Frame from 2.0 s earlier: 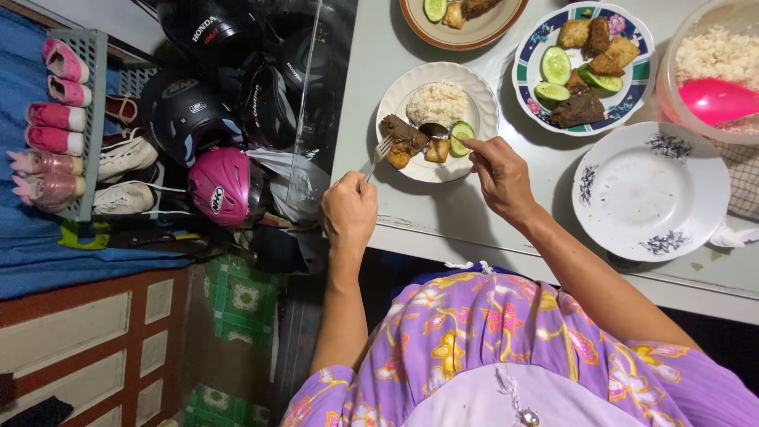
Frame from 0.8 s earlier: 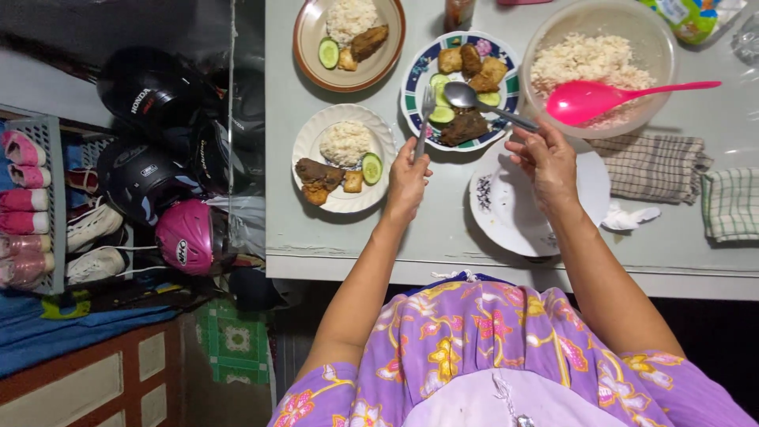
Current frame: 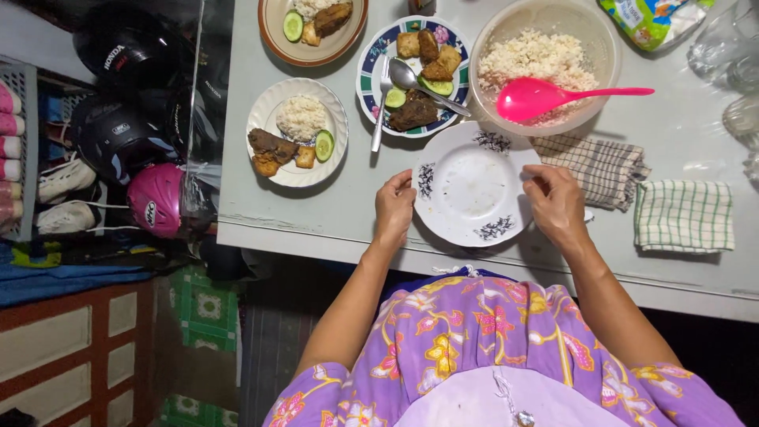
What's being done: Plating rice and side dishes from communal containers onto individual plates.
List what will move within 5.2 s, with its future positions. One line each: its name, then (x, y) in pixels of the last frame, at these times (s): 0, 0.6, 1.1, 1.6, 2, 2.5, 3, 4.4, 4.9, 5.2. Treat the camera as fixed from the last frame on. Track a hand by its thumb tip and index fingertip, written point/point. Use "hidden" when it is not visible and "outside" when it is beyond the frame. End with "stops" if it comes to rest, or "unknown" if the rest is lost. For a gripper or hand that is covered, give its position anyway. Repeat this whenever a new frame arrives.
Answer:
pink rice paddle: (555, 96) (574, 104) (599, 72) (593, 71) (593, 84) (601, 56) (591, 71) (599, 102) (562, 110) (565, 119)
white plate with black floral pattern: (476, 184) (494, 186) (511, 189) (521, 193) stops
translucent plastic rice bowl: (544, 66) (544, 66) (544, 66) (592, 77) (600, 74) (610, 72) (609, 73) (587, 73) (590, 73) (583, 75)
left hand: (415, 190)/(414, 172) (429, 197)/(419, 171) (448, 175)/(433, 147) (513, 119)/(482, 85) (514, 120)/(487, 83) (521, 125)/(491, 88) (524, 124)/(499, 87) (516, 123)/(485, 94) (522, 123)/(490, 90) (479, 141)/(471, 117)
right hand: (528, 185)/(528, 170) (595, 111)/(595, 103) (609, 97)/(608, 93) (605, 85)/(587, 77) (591, 104)/(577, 90) (616, 69)/(591, 67) (612, 85)/(588, 83) (610, 126)/(605, 110) (574, 134)/(569, 124) (591, 147)/(582, 136)

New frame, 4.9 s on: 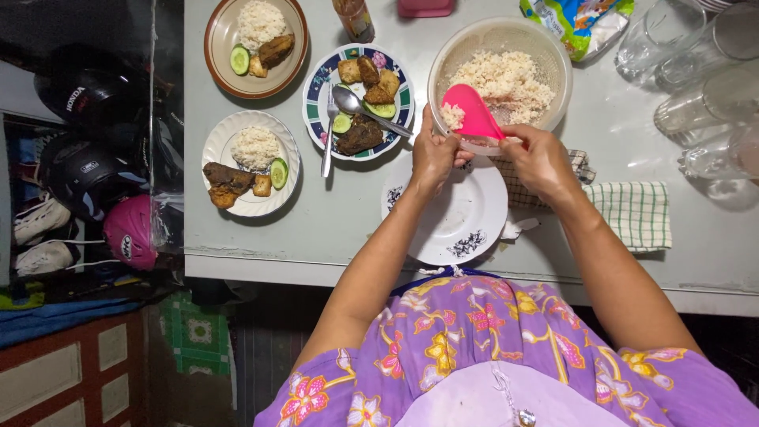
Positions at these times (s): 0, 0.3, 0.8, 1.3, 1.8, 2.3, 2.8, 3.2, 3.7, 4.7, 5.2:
pink rice paddle: (486, 122) (487, 131) (471, 163) (466, 165) (496, 104) (497, 107) (501, 120) (510, 105) (510, 105) (490, 118) (513, 109)
white plate with black floral pattern: (446, 206) (446, 206) (446, 206) (446, 206) (446, 206) (446, 206) (439, 208) (440, 209) (432, 215) (414, 193) (410, 192)
left hand: (457, 135)/(426, 106) (420, 156)/(411, 134) (378, 191)/(372, 175) (374, 197)/(364, 168) (367, 193)/(362, 174) (367, 192)/(363, 178) (397, 198)/(381, 183) (396, 199)/(381, 191) (371, 186)/(386, 182) (345, 176)/(364, 169) (341, 176)/(362, 170)
right hand: (504, 143)/(501, 133) (519, 154)/(511, 144) (492, 188)/(487, 169) (489, 191)/(487, 171) (517, 132)/(518, 109) (519, 135)/(516, 117) (530, 154)/(536, 133) (495, 211)/(506, 187) (540, 143)/(546, 132) (520, 126)/(507, 115) (538, 121)/(532, 111)

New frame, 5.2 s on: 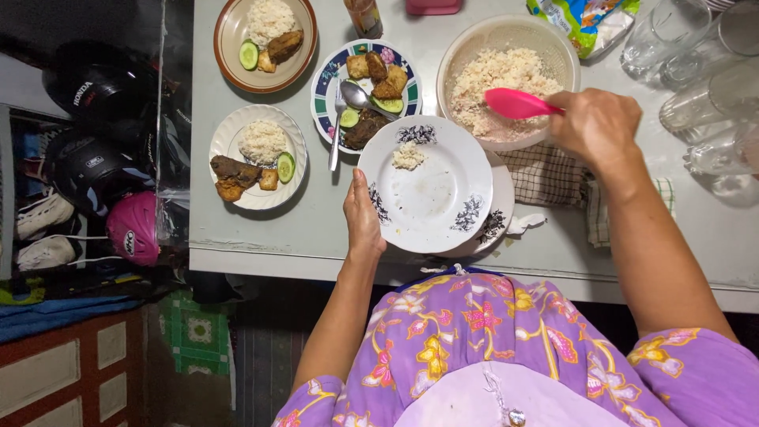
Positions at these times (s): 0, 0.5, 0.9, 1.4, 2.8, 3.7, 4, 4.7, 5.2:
pink rice paddle: (528, 106) (496, 114) (476, 142) (485, 149) (484, 141) (495, 102) (505, 114) (499, 117) (496, 123)
white plate with black floral pattern: (426, 184) (428, 186) (435, 183) (445, 183) (443, 179) (425, 184) stops
right hand: (553, 118)/(546, 108) (521, 124)/(519, 119) (509, 151)/(502, 137) (522, 174)/(512, 153) (517, 171)/(508, 148) (525, 123)/(513, 103) (539, 129)/(523, 112) (529, 134)/(514, 113) (516, 140)/(515, 129)

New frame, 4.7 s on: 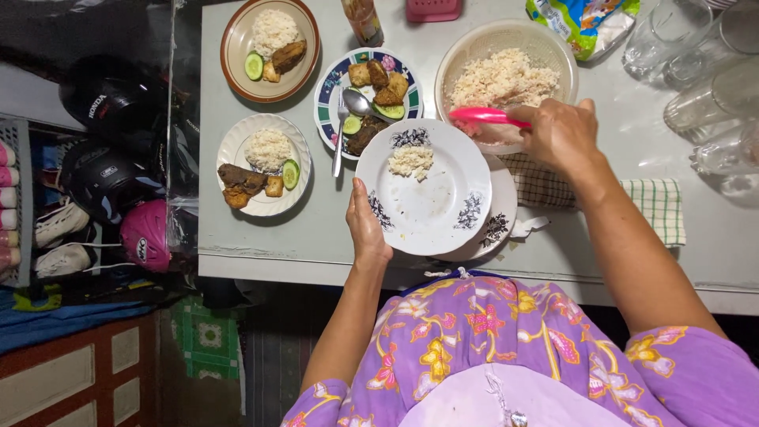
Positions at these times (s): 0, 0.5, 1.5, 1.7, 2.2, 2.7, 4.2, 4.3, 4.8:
pink rice paddle: (496, 116) (492, 122) (482, 143) (475, 159) (485, 145) (507, 108) (492, 125) (483, 124) (479, 116)
right hand: (526, 132)/(511, 112) (513, 138)/(512, 128) (517, 166)/(504, 143) (511, 181)/(499, 157) (519, 177)/(506, 153) (538, 135)/(534, 113) (510, 139)/(508, 126) (503, 139)/(502, 127) (514, 137)/(504, 122)

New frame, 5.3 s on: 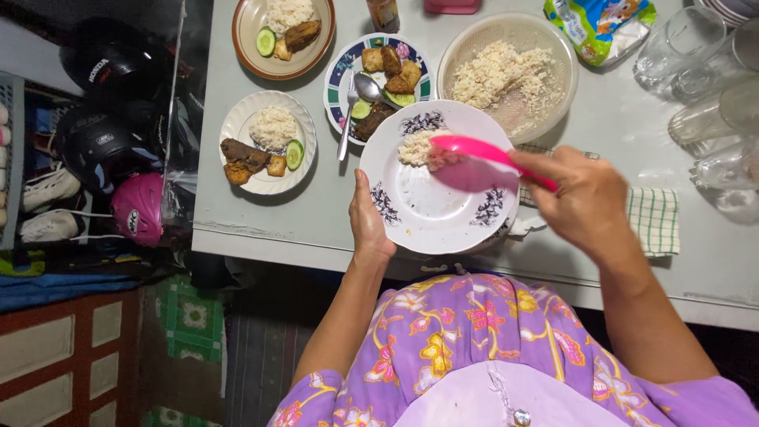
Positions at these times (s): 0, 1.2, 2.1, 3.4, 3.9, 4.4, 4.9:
pink rice paddle: (490, 153) (483, 162) (417, 189) (516, 97) (534, 96) (498, 115) (495, 119)
white plate with black floral pattern: (439, 177) (421, 190) (403, 194) (432, 169) stops
left hand: (355, 172)/(379, 162) (338, 172)/(367, 162) (332, 167)/(359, 158) (364, 152)/(383, 145) stops
right hand: (521, 180)/(512, 157) (508, 201)/(502, 173) (443, 228)/(436, 202) (546, 118)/(535, 100) (556, 118)/(550, 102) (522, 129)/(520, 117) (530, 140)/(520, 125)

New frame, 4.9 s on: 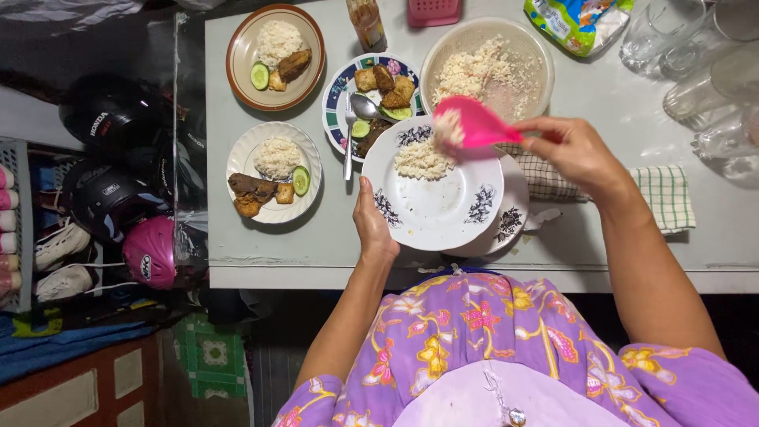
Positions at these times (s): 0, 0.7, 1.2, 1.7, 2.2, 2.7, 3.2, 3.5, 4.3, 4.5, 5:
pink rice paddle: (489, 128) (479, 170) (476, 165) (536, 103) (497, 95) (494, 114) (500, 112) (486, 125) (467, 156) (493, 157) (470, 165)
white plate with black floral pattern: (432, 183) (447, 185) (445, 188) (437, 187) (425, 187) (420, 184) (422, 182) (428, 181) (436, 180) stops
right hand: (526, 143)/(514, 131) (517, 196)/(504, 173) (518, 196)/(502, 172) (563, 135)/(564, 119) (525, 106)/(520, 98) (522, 123)/(520, 111) (533, 128)/(525, 123) (516, 146)/(514, 129) (505, 187)/(496, 166) (529, 190)/(523, 165) (513, 197)/(504, 173)

